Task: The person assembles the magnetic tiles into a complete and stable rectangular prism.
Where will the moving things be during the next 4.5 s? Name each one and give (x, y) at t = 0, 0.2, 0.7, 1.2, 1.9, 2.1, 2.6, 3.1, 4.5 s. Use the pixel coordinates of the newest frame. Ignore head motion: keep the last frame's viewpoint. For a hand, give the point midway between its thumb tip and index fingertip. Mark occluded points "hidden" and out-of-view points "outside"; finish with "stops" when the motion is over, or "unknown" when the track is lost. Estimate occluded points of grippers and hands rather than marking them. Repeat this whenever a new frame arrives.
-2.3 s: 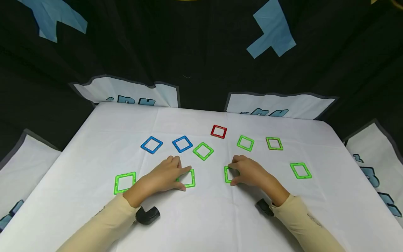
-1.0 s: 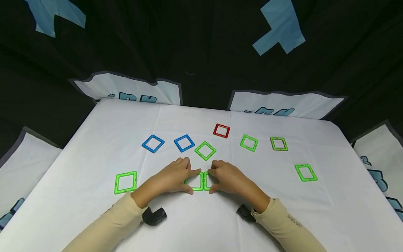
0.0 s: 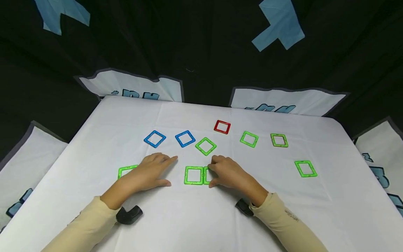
green square magnetic tile: (128, 176) (128, 176) (131, 175) (167, 171) (183, 171) stops
left hand: (170, 170) (146, 170) (133, 175) (167, 171) (181, 171) stops
right hand: (204, 177) (204, 178) (205, 178) (205, 177) (204, 177) (204, 176) (204, 177) (203, 174) (155, 142)

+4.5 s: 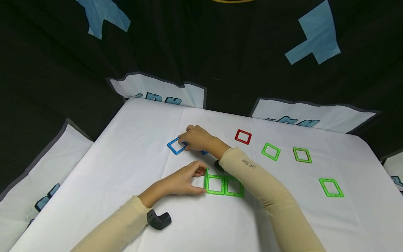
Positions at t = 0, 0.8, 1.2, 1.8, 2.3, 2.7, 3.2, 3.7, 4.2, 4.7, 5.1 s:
blue and orange square magnetic tile: (178, 146) (208, 141) (218, 162) (218, 168) stops
right hand: (177, 146) (209, 140) (219, 158) (218, 166) (217, 167) (217, 167) (216, 167) (216, 161) (202, 142) (199, 146) (199, 148)

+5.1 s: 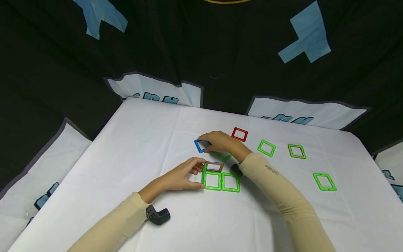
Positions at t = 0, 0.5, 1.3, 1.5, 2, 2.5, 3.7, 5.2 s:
blue square magnetic tile: (203, 144) (205, 145) (220, 153) (218, 161) (216, 168) stops
green square magnetic tile: (224, 153) (224, 153) (224, 153) (224, 153) (224, 153) (224, 153) (224, 153) (232, 158)
right hand: (196, 146) (198, 145) (212, 155) (211, 163) (208, 170) (206, 172) (220, 150) (226, 163)

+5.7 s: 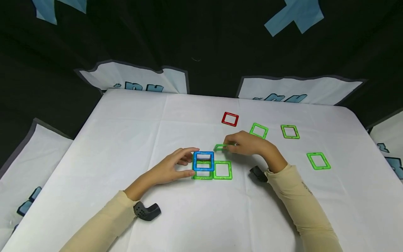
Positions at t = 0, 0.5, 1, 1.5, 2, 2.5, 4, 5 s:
green square magnetic tile: (224, 148) (223, 152) (223, 155) stops
green square magnetic tile: (259, 131) (259, 131) (259, 131) (259, 131) (259, 131) (259, 130) (225, 160) (224, 161)
right hand: (221, 149) (221, 153) (220, 157) (219, 157) (224, 137) (250, 130) (215, 159) (214, 162)

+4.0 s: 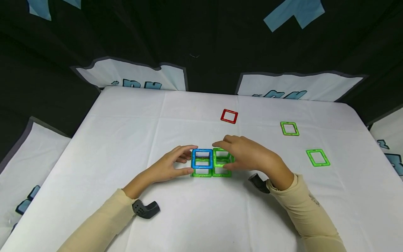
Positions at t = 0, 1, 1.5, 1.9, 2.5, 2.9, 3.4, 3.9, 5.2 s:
red square magnetic tile: (229, 116) (229, 116) (229, 116) (229, 116) (228, 117) (232, 124) (238, 142) (243, 156) (234, 162)
right hand: (213, 157) (213, 160) (213, 160) (213, 146) (217, 114) (222, 124) (227, 140) (233, 154) (226, 159)

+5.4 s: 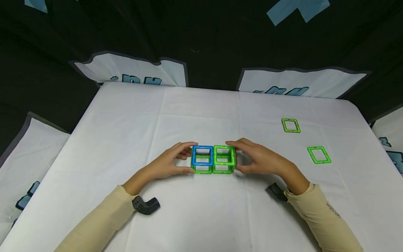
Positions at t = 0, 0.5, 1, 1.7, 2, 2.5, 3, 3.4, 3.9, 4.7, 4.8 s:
green and red square magnetic tile: (291, 125) (291, 125) (291, 125) (291, 125) (290, 128) (274, 133) (266, 129) (256, 127) (228, 148) (198, 172) (198, 172)
right hand: (226, 156) (226, 156) (235, 147) (286, 119) (285, 124) (269, 126) (260, 125) (254, 124) (223, 140) (189, 171) (189, 170)

